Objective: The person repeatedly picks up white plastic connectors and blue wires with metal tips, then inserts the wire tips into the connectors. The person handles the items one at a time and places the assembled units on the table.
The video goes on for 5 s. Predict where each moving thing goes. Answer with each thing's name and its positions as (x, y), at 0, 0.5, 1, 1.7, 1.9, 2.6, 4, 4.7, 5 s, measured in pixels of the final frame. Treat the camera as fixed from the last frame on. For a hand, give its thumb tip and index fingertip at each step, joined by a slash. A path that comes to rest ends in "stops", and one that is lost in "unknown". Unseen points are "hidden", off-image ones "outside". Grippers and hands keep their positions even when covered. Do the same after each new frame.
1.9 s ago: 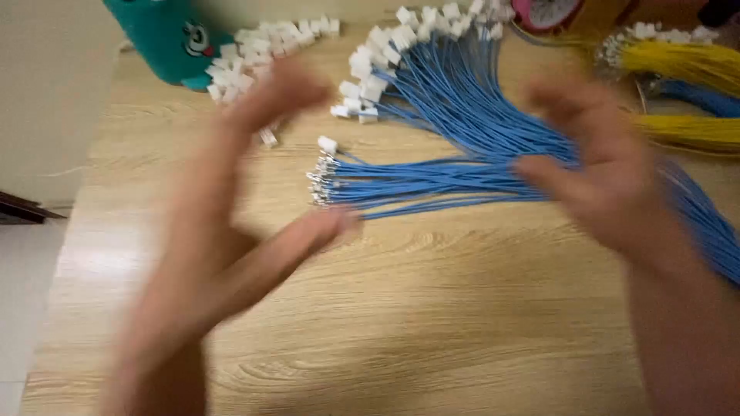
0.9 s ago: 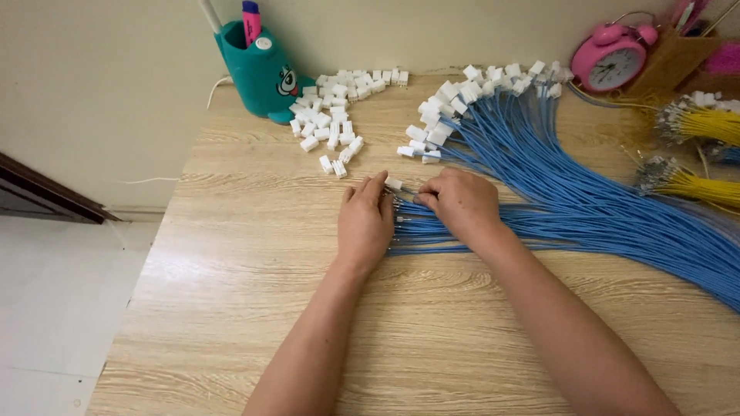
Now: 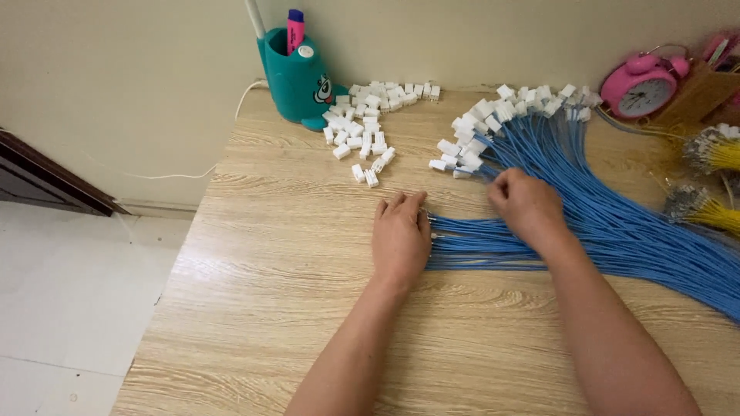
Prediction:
blue wire with metal tip: hidden hidden hidden (475, 208) (466, 207) (481, 183) (503, 187) stops
left hand: (422, 214)/(423, 193) (441, 232)/(442, 222) (439, 233)/(443, 230) (444, 229)/(444, 223) (440, 214)/(439, 211) (434, 96)/(444, 85) (461, 179)/(471, 165) (460, 174)/(472, 172) (459, 169)/(477, 179)
right hand: (490, 190)/(497, 194) (509, 145)/(510, 149) (513, 166)/(513, 155) (505, 198)/(500, 197) (490, 200)/(485, 200) (496, 188)/(487, 187) (518, 191)/(513, 192) stops

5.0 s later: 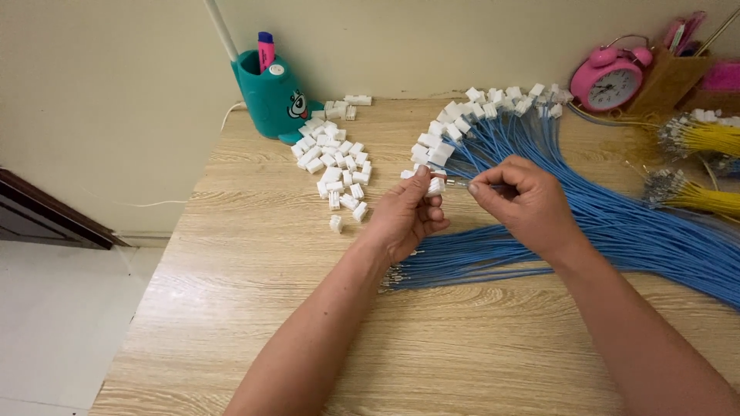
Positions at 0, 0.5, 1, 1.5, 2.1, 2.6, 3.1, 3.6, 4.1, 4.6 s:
blue wire with metal tip: (464, 181) (469, 189) (470, 194) (478, 194) (480, 190) (480, 193) (486, 187) (478, 191) (467, 171) (447, 226)
white plastic connector: (436, 185) (438, 190) (439, 192) (441, 194) (442, 189) (448, 195) (447, 188) (447, 195) (445, 174) (409, 215)
left hand: (422, 167)/(443, 177) (428, 169)/(449, 180) (429, 173)/(448, 180) (434, 175)/(448, 183) (437, 186)/(446, 177) (446, 193)/(454, 180) (440, 188)/(448, 178) (440, 191)/(447, 181) (410, 173)/(412, 151) (364, 217)/(370, 196)
right hand: (474, 184)/(475, 186) (472, 190)/(475, 193) (472, 196)/(473, 199) (476, 196)/(479, 202) (475, 197)/(476, 196) (472, 197)/(471, 196) (469, 189)/(468, 193) (464, 189)/(465, 198) (472, 173)/(466, 167) (471, 180)/(469, 163)

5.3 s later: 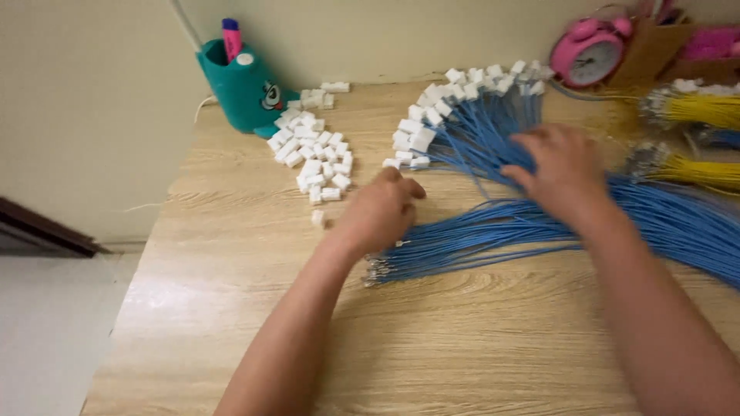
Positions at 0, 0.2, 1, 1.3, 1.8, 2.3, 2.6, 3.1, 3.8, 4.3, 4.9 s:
blue wire with metal tip: hidden hidden hidden hidden (455, 251) (462, 225) (465, 223) stops
bundle of blue wires with white connectors: (567, 179) (574, 183) (607, 209) (617, 207) (615, 214) stops
left hand: (410, 209)/(420, 197) (421, 219)/(432, 212) (449, 208)/(463, 204) (444, 201)/(455, 186) (425, 200)/(439, 191) (420, 220)/(426, 198) (425, 220)/(433, 197) (438, 222)/(446, 194) (433, 206)/(437, 194) stops
right hand: (505, 168)/(513, 137) (556, 198)/(576, 154) (633, 237)/(628, 220) (643, 231)/(639, 215) (457, 249)/(459, 245) (474, 227)/(471, 227) (476, 214)/(476, 217) (478, 212)/(475, 222) (477, 213)/(477, 228) (476, 214)/(476, 224) (477, 217)/(476, 220)

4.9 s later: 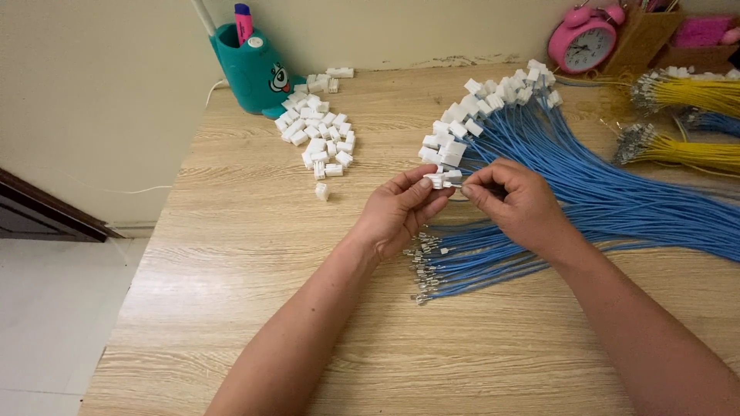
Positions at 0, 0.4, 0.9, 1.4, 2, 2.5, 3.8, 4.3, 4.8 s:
blue wire with metal tip: (458, 186) (460, 187) (461, 188) (461, 189) (461, 192) (463, 191) (445, 202) stops
left hand: (430, 182)/(435, 169) (429, 182)/(436, 170) (431, 183)/(436, 171) (433, 183)/(435, 172) (440, 189)/(440, 178) (438, 186)/(442, 176) (399, 184)/(405, 177) (341, 164)/(342, 157) (335, 169)/(335, 162)
right hand: (469, 185)/(468, 189) (470, 185)/(469, 192) (471, 186)/(470, 195) (473, 186)/(471, 194) (465, 190)/(467, 200) (468, 192)/(466, 200) (449, 217)/(446, 211) (441, 226)/(445, 228) (450, 217)/(451, 224)

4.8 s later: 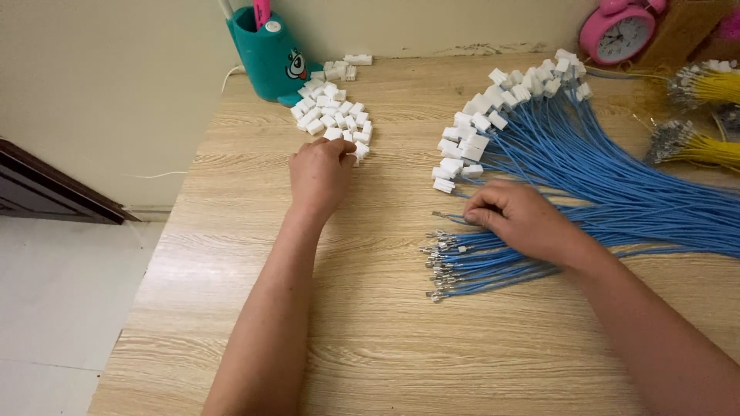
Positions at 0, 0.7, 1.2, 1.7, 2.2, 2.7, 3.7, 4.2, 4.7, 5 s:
white plastic connector: hidden (350, 189) (378, 175) (436, 162) (449, 169) (450, 171) (453, 175) (459, 181) (463, 183) (472, 164)
blue wire with metal tip: (458, 217) (463, 195) (473, 183) (479, 178) (478, 180) (479, 182) (477, 184) (476, 188) (478, 186) (487, 170)
left hand: (351, 158)/(351, 150) (339, 199)/(345, 178) (383, 182)/(383, 170) (424, 156)/(435, 145) (438, 165)/(445, 158) (438, 169)/(447, 162) (447, 176)/(451, 165) (454, 180)/(455, 172) (458, 182)/(459, 172) (383, 152)/(386, 134)
right hand: (469, 211)/(469, 218) (476, 193)/(474, 193) (486, 179)/(480, 186) (490, 178)/(486, 186) (490, 178)/(487, 190) (494, 178)/(488, 194) (489, 185)/(490, 190) (486, 185)/(483, 193) (483, 184)/(481, 194) (493, 174)/(489, 169)

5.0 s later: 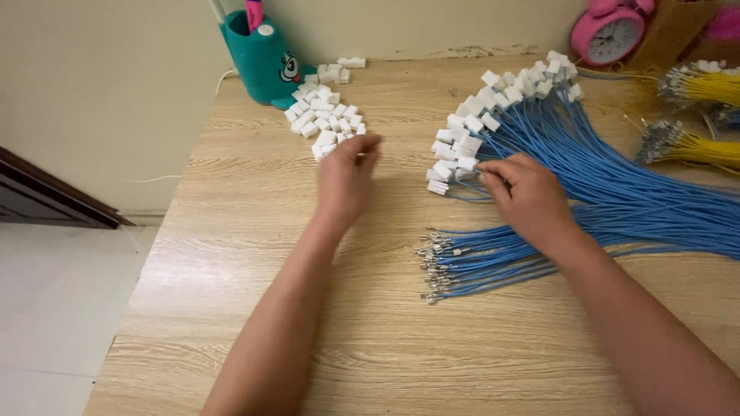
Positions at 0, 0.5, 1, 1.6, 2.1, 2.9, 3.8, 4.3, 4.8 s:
white plastic connector: hidden hidden (408, 165) (421, 169) (424, 174) (444, 183) (450, 185) (453, 190) (459, 188)
blue wire with metal tip: hidden (450, 231) (449, 227) (462, 196) (466, 181) (464, 191) stops
left hand: (377, 154)/(379, 137) (347, 170)/(348, 160) (408, 167)/(407, 156) (420, 179)/(426, 150) (420, 164)/(425, 160) (439, 167)/(441, 183) (444, 172)/(440, 183) (449, 175)/(445, 188) (453, 175)/(448, 186)
right hand: (485, 175)/(482, 170) (463, 208)/(464, 205) (458, 226)/(464, 226) (473, 208)/(474, 208) (477, 182)/(474, 183) (472, 192)/(472, 192) stops

